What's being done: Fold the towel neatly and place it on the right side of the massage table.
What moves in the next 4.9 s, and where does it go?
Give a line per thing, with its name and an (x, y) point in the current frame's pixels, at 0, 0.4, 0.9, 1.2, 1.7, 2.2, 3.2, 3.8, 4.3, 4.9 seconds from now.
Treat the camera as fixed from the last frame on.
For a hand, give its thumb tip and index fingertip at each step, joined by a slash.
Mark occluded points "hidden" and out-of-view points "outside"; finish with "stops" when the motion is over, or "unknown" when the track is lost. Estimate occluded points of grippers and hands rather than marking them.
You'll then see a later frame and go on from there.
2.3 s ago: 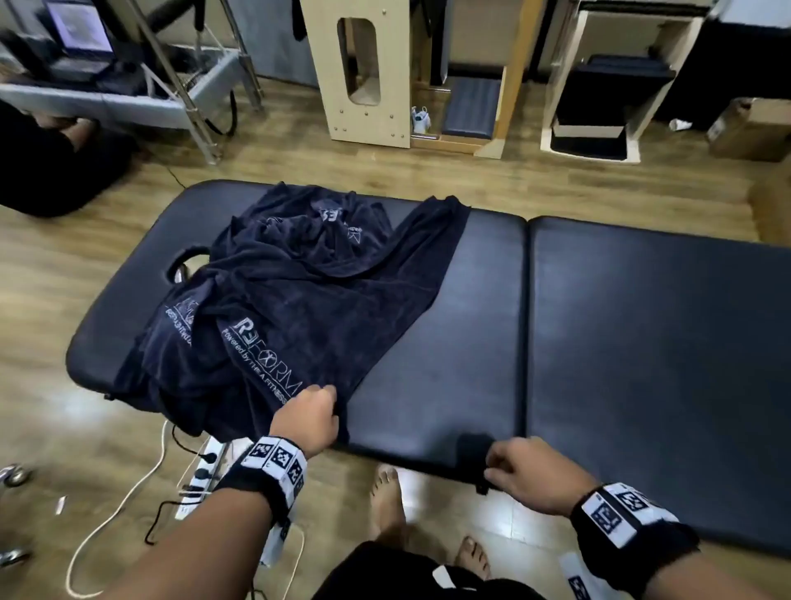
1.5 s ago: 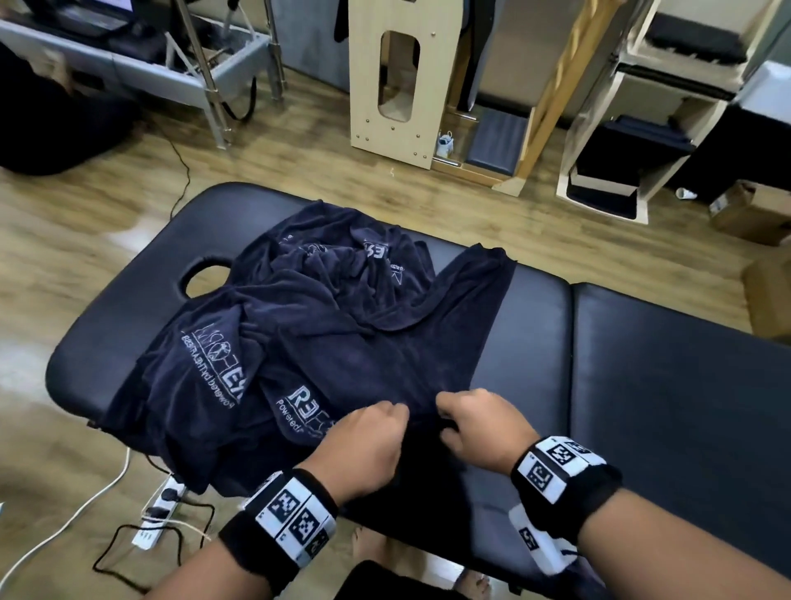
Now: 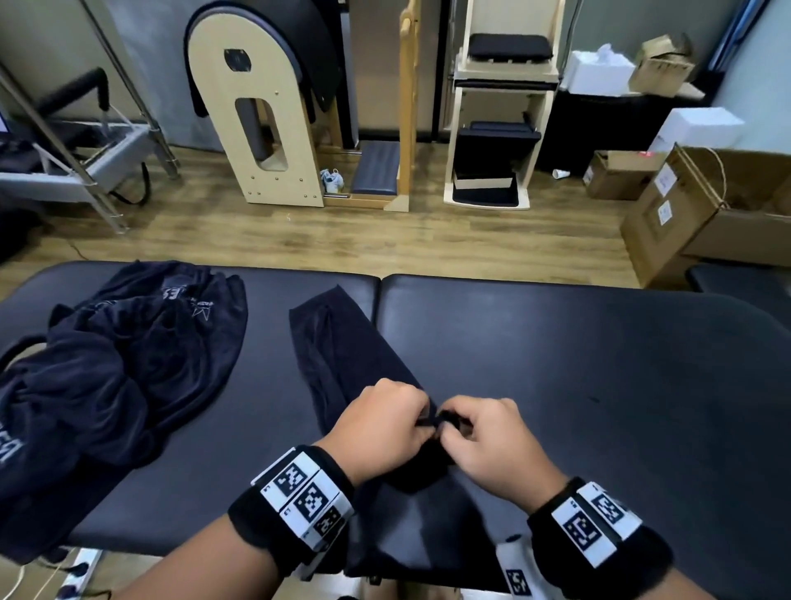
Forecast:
dark navy towel with white logo: (365, 390) (367, 399) (342, 370) (344, 377) (372, 362) (353, 126) (527, 453) (523, 491) (488, 403) (484, 391)
left hand: (434, 426)/(425, 424) (354, 435)/(342, 418) (370, 331)/(357, 333) (359, 337)/(348, 336) (330, 298)/(323, 300) outside (432, 505)/(437, 522) (430, 452)/(434, 465) (415, 316)/(416, 318) (410, 321)/(411, 320)
right hand: (442, 429)/(442, 438) (505, 421)/(499, 424) (371, 351)/(355, 321) (372, 363)/(376, 361) (447, 359)/(447, 340) (526, 6)/outside (703, 584)/(703, 579) (658, 488)/(661, 493) (570, 327)/(566, 327) (546, 336)/(539, 332)

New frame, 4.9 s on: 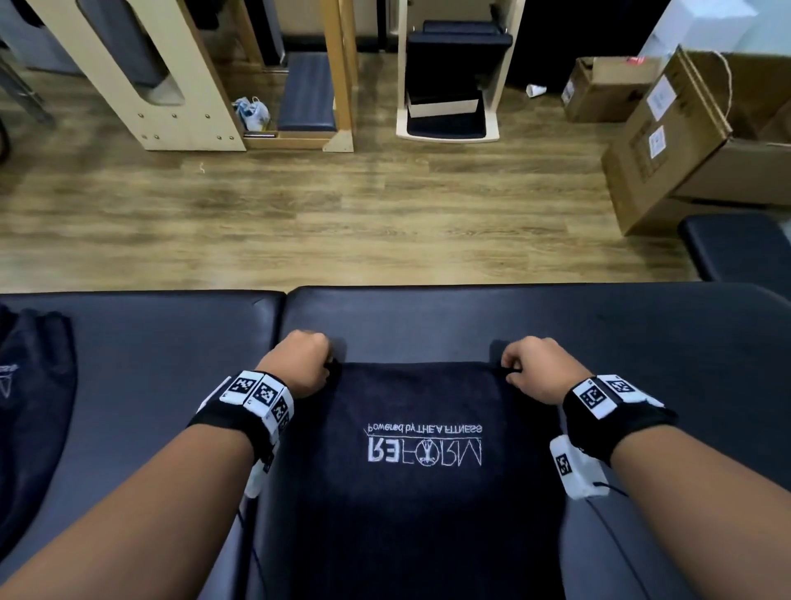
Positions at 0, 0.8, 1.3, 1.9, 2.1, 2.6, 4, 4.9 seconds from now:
dark navy towel with white logo: (426, 476) (413, 282) (451, 558) (435, 538) (429, 508) (440, 542) (515, 590) (501, 512)
left hand: (321, 372)/(324, 368) (232, 376)/(253, 368) outside (314, 510)/(317, 508) (315, 484)/(320, 473) (344, 581)/(327, 554) outside (484, 504)/(449, 487)
right hand: (514, 378)/(504, 371) (679, 365)/(654, 353) outside (581, 480)/(571, 484) (550, 447)/(541, 419) (511, 554)/(516, 505) outside (536, 541)/(552, 547)

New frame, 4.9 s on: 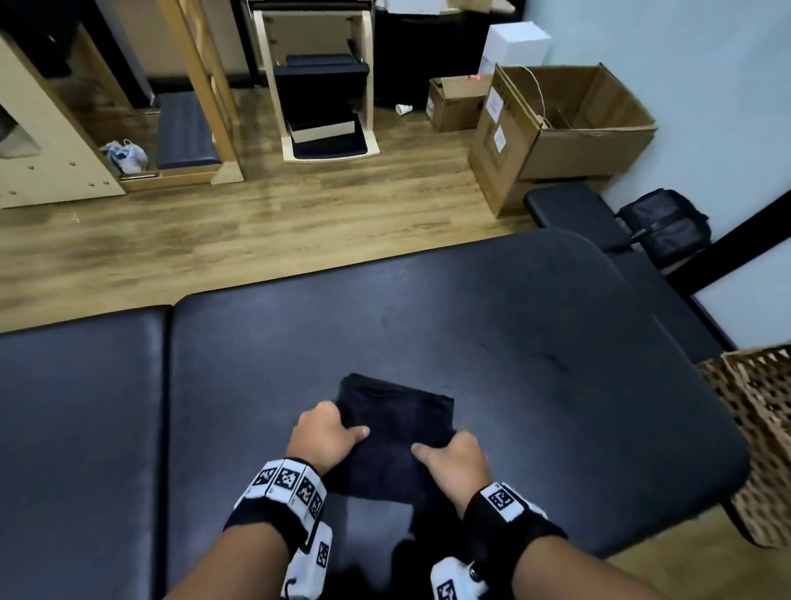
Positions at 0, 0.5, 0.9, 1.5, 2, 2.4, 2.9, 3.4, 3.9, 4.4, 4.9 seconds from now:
dark navy towel with white logo: (393, 437) (492, 401) (553, 270) (560, 263) stops
left hand: (371, 428)/(344, 427) (478, 404)/(462, 401) (549, 276)/(527, 271) (556, 355)/(555, 366) outside outside outside outside outside outside outside
right hand: (413, 442)/(432, 448) (532, 401)/(537, 391) (590, 261)/(595, 259) (605, 325)/(602, 319) (614, 515)/(612, 506) outside outside outside outside outside outside

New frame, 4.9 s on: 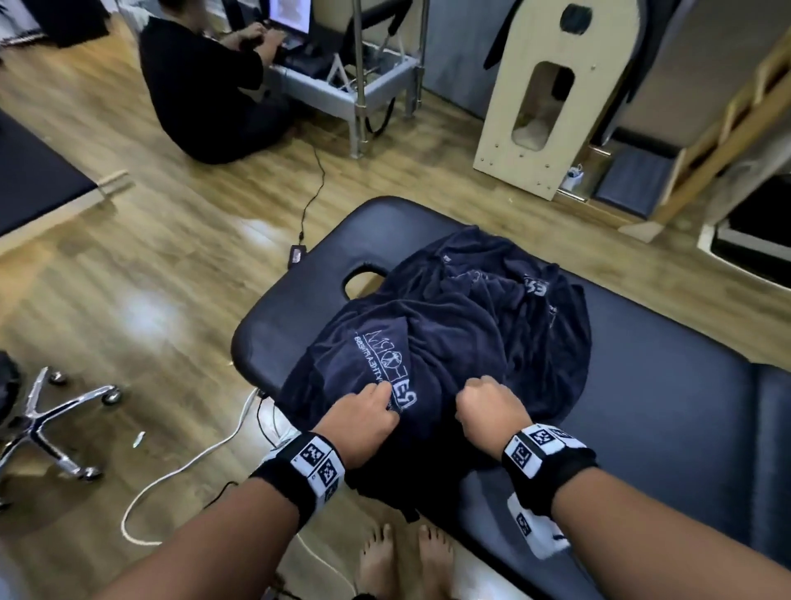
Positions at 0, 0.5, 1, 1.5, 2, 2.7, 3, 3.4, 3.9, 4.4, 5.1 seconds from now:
dark navy towel with white logo: (402, 371) (427, 397) (613, 418) outside outside outside outside outside outside outside outside
left hand: (372, 439)/(373, 433) (496, 375)/(489, 366) (593, 348)/(604, 363) outside outside unknown
right hand: (468, 411)/(470, 407) (492, 388)/(494, 377) outside outside outside unknown

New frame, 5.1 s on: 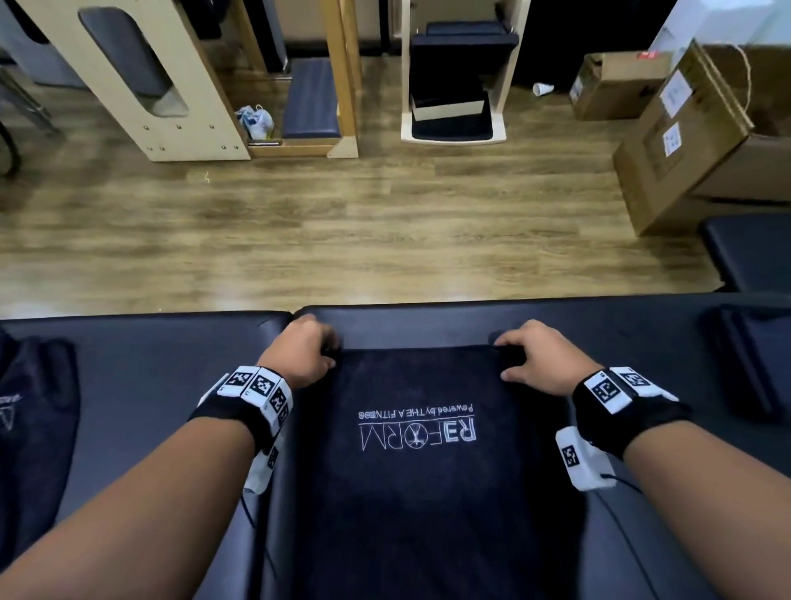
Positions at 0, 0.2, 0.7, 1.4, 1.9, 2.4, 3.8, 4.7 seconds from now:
dark navy towel with white logo: (426, 470) (426, 474) (402, 447) (443, 545) outside (430, 544) outside (525, 563)
left hand: (327, 367)/(333, 351) (325, 368)/(330, 362) (279, 305)/(276, 305) outside outside (312, 459)/(316, 451) outside (487, 473)/(463, 431)
right hand: (505, 376)/(498, 348) (503, 373)/(501, 363) (541, 313)/(572, 319) (620, 581)/(588, 573) outside (562, 442)/(561, 440) outside (576, 521)/(602, 506)

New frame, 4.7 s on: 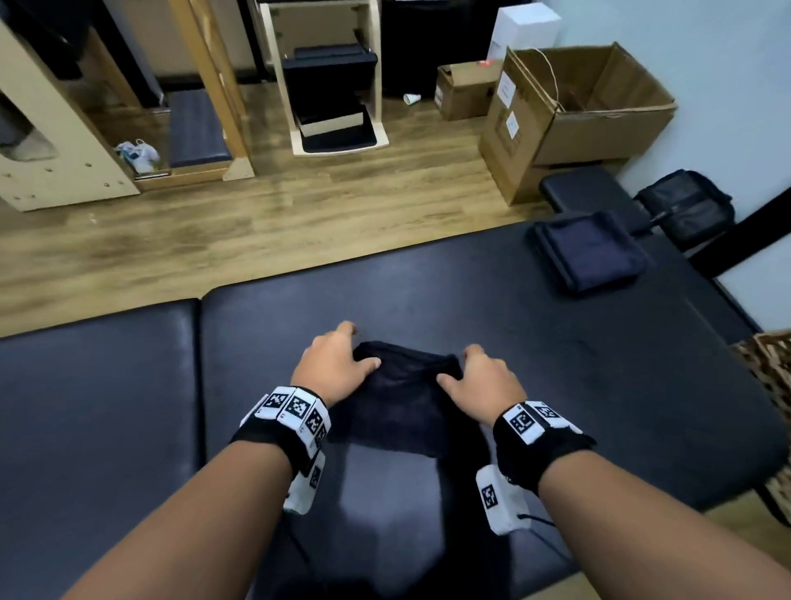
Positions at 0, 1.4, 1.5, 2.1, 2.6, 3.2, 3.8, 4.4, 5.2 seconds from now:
dark navy towel with white logo: (402, 398) (642, 236) (640, 220) (632, 234) (629, 250) hidden hidden hidden hidden
left hand: (376, 361)/(356, 339) (587, 256)/(580, 257) (589, 243)/(577, 244) (594, 280)/(584, 293) (536, 580)/(549, 599) outside outside outside outside
right hand: (444, 376)/(464, 365) (635, 236)/(637, 232) (637, 222)/(637, 219) (639, 252)/(636, 246) (597, 400)/(580, 386) outside outside outside outside

